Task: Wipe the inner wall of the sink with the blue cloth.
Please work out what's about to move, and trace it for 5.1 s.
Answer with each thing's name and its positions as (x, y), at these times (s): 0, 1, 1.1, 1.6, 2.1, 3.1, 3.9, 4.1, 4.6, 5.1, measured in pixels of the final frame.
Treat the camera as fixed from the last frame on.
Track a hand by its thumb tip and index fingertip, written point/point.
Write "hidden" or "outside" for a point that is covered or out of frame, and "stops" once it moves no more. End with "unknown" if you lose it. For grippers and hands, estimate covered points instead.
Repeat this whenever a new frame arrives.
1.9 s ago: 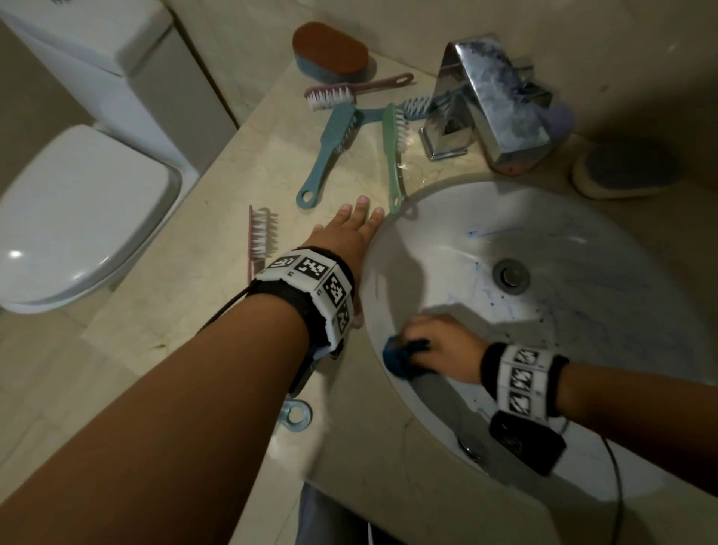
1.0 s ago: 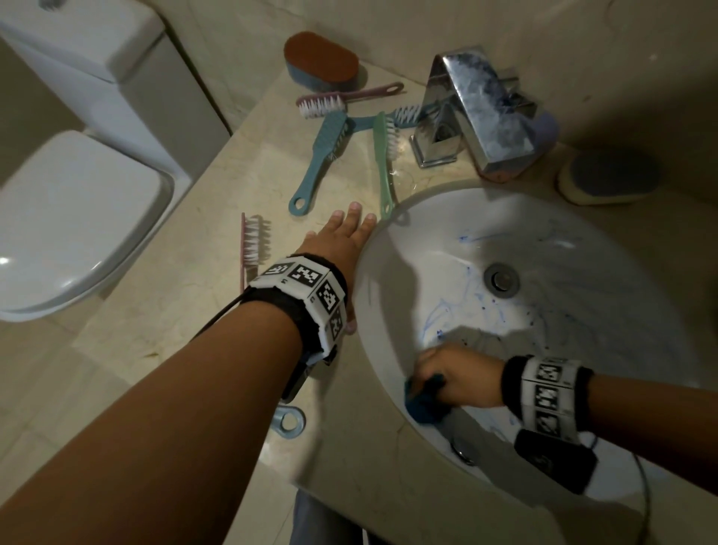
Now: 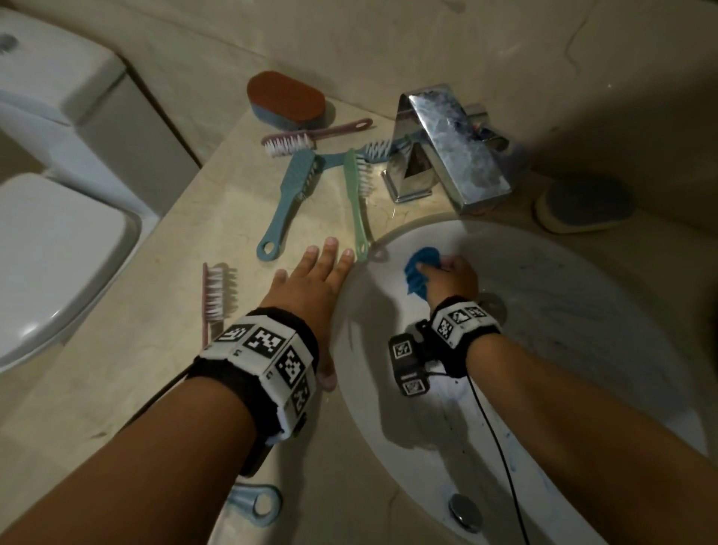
blue cloth: (422, 271) (470, 257) (505, 262) (529, 263) (483, 265) (380, 357) (402, 387) (389, 336) (378, 360) (416, 325)
right hand: (423, 264)/(436, 264) (474, 250)/(491, 257) (505, 253)/(524, 262) (537, 254)/(554, 263) (472, 248)/(492, 254) (391, 357)/(377, 343) (414, 392)/(399, 382) (398, 340)/(393, 331) (391, 363)/(374, 343) (426, 330)/(412, 322)

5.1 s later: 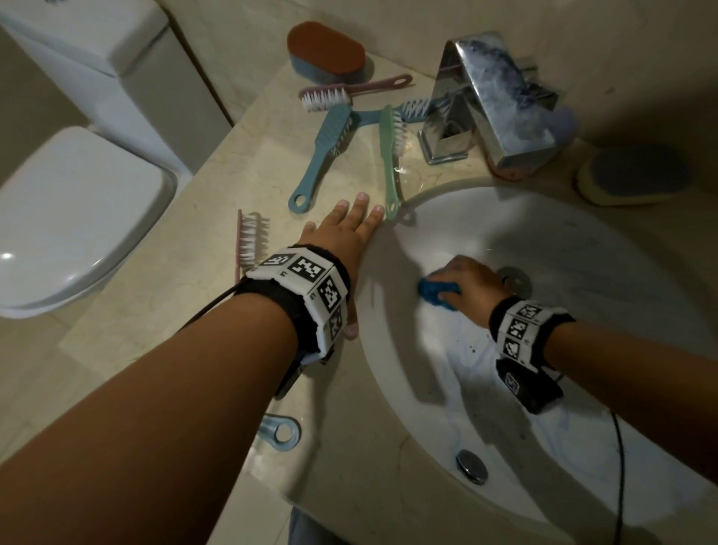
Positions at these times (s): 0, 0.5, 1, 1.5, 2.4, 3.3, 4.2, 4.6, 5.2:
blue cloth: (438, 292) (422, 319) (446, 315) (434, 313) (420, 326) (421, 382) (577, 325) outside outside
left hand: (347, 332)/(376, 203) (344, 332)/(376, 203) (344, 332)/(376, 203) (344, 332)/(376, 203) (347, 330)/(375, 204) (346, 328)/(375, 203) (562, 374)/(525, 289) outside/(706, 334) (624, 276)/(581, 289)
right hand: (448, 297)/(435, 289) (430, 322)/(418, 317) (453, 313)/(437, 304) (441, 314)/(428, 307) (426, 324)/(414, 313) (442, 380)/(414, 379) (607, 306)/(624, 281) outside outside

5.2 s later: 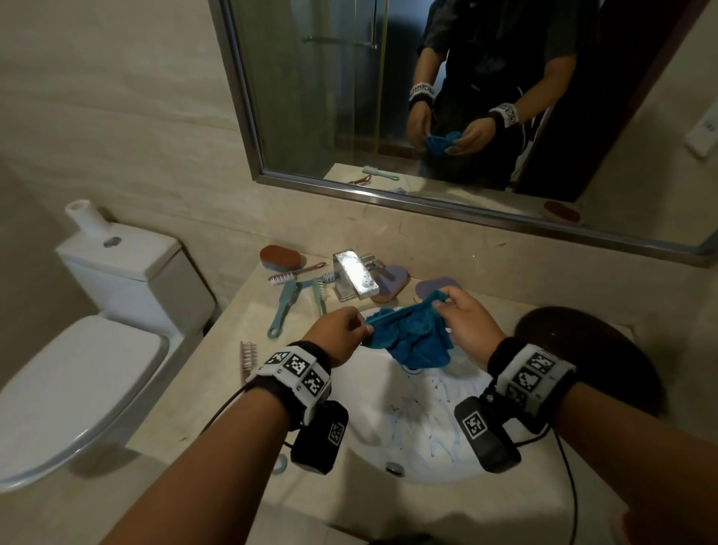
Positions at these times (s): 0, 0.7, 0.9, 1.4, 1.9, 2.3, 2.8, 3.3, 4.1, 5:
blue cloth: (411, 334) (404, 341) (388, 334) (404, 341) (374, 375) (351, 391) (343, 410) (358, 413) (382, 379) (369, 423)
left hand: (370, 323)/(362, 329) (381, 338)/(381, 324) (375, 333)/(375, 317) (355, 366)/(346, 328) (311, 423)/(307, 351) (313, 426)/(307, 349) (311, 416)/(307, 348) (313, 425)/(306, 347) stops
right hand: (432, 300)/(426, 305) (427, 311)/(414, 304) (406, 330)/(395, 308) (402, 338)/(401, 321) (364, 358)/(367, 361) (353, 394)/(352, 383) (354, 401)/(351, 404) (371, 417)/(365, 415) (387, 382)/(380, 378) (382, 417)/(367, 420)

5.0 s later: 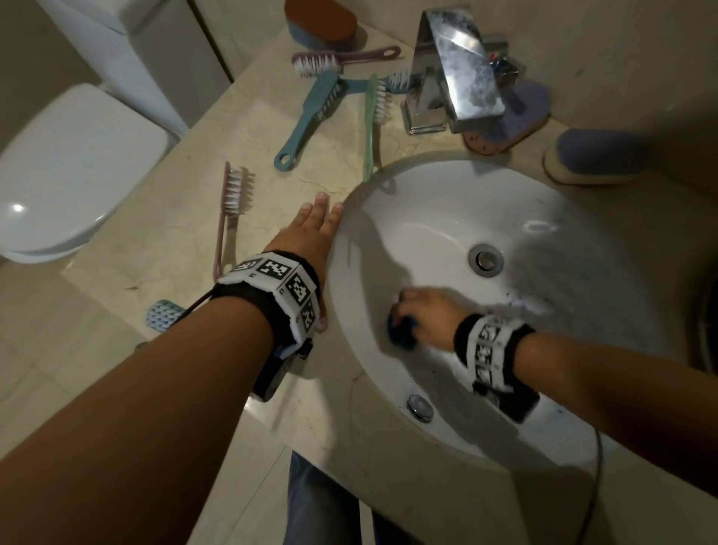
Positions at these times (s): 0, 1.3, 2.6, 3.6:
blue cloth: (401, 328) (395, 381) (442, 287) (469, 271)
left hand: (317, 324)/(335, 199) (321, 297)/(335, 200) (316, 325)/(335, 199) (316, 325)/(333, 199)
right hand: (421, 327)/(399, 323) (406, 380)/(391, 375) (456, 287)/(445, 283) (478, 266)/(470, 260)

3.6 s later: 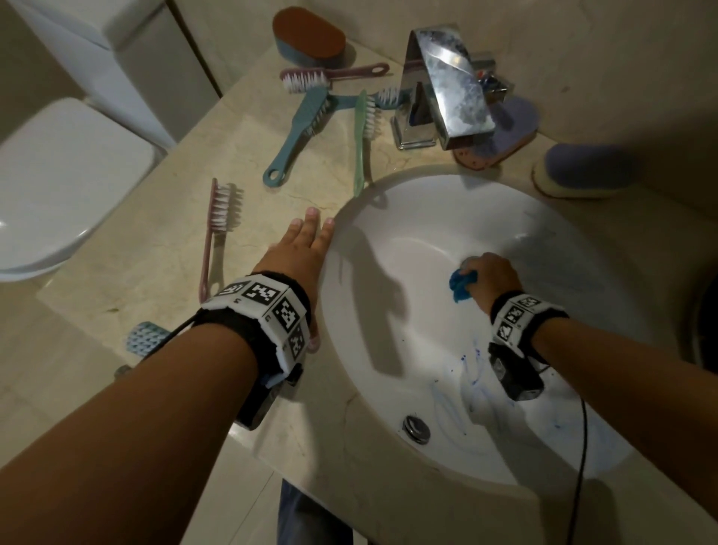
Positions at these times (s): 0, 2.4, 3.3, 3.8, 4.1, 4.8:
blue cloth: (462, 284) (447, 300) (481, 331) (603, 481) outside outside
left hand: (308, 345)/(324, 215) (306, 344)/(323, 219) (486, 341)/(467, 267) (593, 428)/(619, 442) unknown
right hand: (470, 279)/(463, 273) (456, 298)/(442, 286) (540, 296)/(532, 293) outside/(716, 467) unknown

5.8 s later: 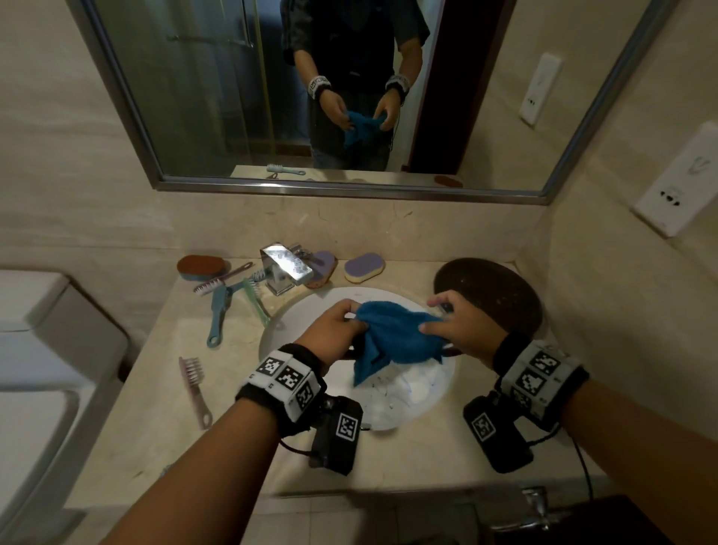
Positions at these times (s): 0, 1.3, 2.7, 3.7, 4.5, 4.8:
blue cloth: (395, 335) (378, 334) (434, 360) (438, 348) (442, 377) (441, 378)
left hand: (365, 321)/(368, 319) (379, 333)/(381, 314) (435, 358)/(434, 344) (441, 344)/(436, 335) (446, 381)/(449, 363) (445, 380)/(451, 369)
right hand: (417, 327)/(422, 308) (384, 333)/(389, 312) (462, 369)/(479, 346) stops

